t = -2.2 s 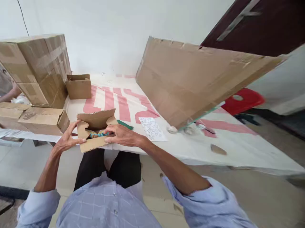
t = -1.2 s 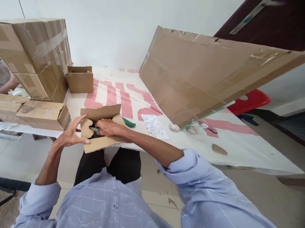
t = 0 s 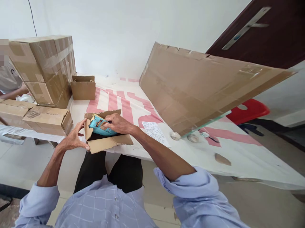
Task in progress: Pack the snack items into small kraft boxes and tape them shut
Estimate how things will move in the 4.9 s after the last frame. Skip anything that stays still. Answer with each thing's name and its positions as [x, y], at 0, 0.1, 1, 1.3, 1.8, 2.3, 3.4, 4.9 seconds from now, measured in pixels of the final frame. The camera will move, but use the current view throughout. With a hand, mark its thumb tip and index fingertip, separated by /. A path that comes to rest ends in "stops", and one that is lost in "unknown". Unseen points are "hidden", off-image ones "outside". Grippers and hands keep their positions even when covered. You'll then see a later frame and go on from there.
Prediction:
small kraft box: [105, 134] [105, 133] [106, 130] [106, 130] [106, 130] [106, 130] [106, 130] [111, 121]
blue snack packet: [102, 126] [103, 121] [95, 99] [96, 99] [95, 104] [95, 103] [100, 77] [85, 98]
small kraft box: [83, 88] [83, 88] [83, 88] [83, 88] [83, 88] [83, 88] [83, 88] [88, 83]
left hand: [90, 148]/[87, 118] [91, 143]/[86, 116] [83, 100]/[80, 97] [82, 97]/[84, 96] [84, 100]/[85, 104] [83, 99]/[83, 104] [82, 71]/[82, 73] [87, 87]/[82, 84]
right hand: [103, 125]/[106, 129] [106, 121]/[107, 124] [116, 97]/[113, 91] [109, 101]/[107, 99] [103, 103]/[104, 105] [103, 103]/[104, 104] [118, 79]/[112, 79] [116, 114]/[115, 116]

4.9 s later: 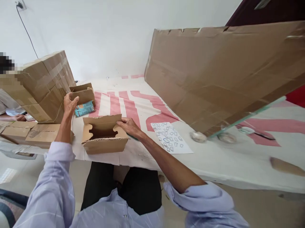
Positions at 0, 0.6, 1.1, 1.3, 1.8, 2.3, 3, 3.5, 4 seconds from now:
small kraft box: [105, 136] [102, 145] [110, 141] [108, 143] [98, 149] [102, 151] [104, 148] [98, 136] [99, 136]
small white sticker: hidden hidden [98, 135] [107, 138] [110, 138] [114, 138] [113, 135] [195, 128] [179, 136]
left hand: [81, 99]/[77, 97] [91, 154]/[90, 134] [93, 167]/[85, 128] [102, 163]/[91, 129] [105, 160]/[100, 131] [107, 159]/[103, 131] [106, 159]/[101, 131] [87, 150]/[80, 129] [86, 150]/[78, 128]
right hand: [115, 122]/[115, 125] [116, 127]/[116, 128] [126, 128]/[127, 128] [127, 128]/[128, 130] [115, 134]/[111, 137] [116, 133]/[117, 139] [115, 130]/[115, 135] [194, 129]/[193, 131] [183, 140]/[180, 142]

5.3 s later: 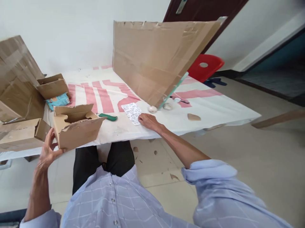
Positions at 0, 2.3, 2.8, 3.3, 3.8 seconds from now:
right hand: [141, 119]/[139, 122] [89, 131]/[92, 135] [89, 132]/[89, 134] [91, 131]/[95, 134] [90, 132]/[95, 134]

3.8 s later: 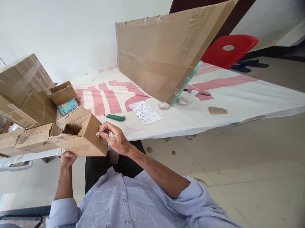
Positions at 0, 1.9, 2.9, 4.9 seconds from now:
small kraft box: [82, 136] [76, 130] [87, 138] [66, 101]
small white sticker: [98, 134] [151, 112] hidden hidden
left hand: [70, 154]/[69, 142] [71, 146]/[65, 132] [72, 156]/[72, 143] [74, 103]/[74, 108]
right hand: [97, 133]/[102, 135] [155, 116]/[152, 116] [105, 153]/[101, 122] [117, 122]/[116, 119]

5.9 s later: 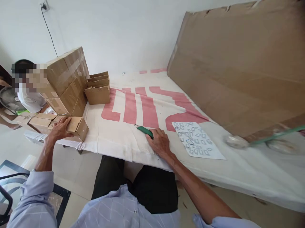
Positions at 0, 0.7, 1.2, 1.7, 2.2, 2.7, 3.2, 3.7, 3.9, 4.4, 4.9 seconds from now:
small kraft box with printed mark: [70, 127] [91, 129] [111, 136] [112, 137] [111, 138] [110, 139] stops
left hand: [73, 135]/[72, 119] [81, 125]/[77, 119] [97, 135]/[91, 129] [96, 136]/[92, 132] [97, 142]/[98, 134] [99, 146]/[98, 134] [98, 151]/[95, 132] [99, 151]/[96, 133] [99, 150]/[97, 132] [100, 147]/[97, 131] [99, 145]/[98, 129]
right hand: [148, 135]/[147, 132] [147, 133]/[147, 131] [134, 130]/[130, 126] [135, 131]/[130, 126] [132, 135]/[128, 126] [131, 139]/[130, 129] [145, 136]/[145, 133] [150, 133]/[147, 131] [140, 128]/[138, 123] [127, 126]/[127, 127] [124, 123]/[125, 127]

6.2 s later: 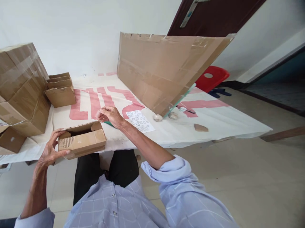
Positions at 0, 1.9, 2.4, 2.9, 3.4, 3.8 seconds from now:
small kraft box with printed mark: [82, 140] hidden hidden [86, 134] [90, 138] [89, 141]
strip of clear tape: [97, 117] [160, 113] [157, 114] [157, 114] hidden hidden
right hand: [96, 109]/[99, 114] [163, 112]/[160, 114] [157, 116]/[157, 116] [158, 115]/[156, 115] [156, 114]/[153, 115] [103, 136]/[99, 132]

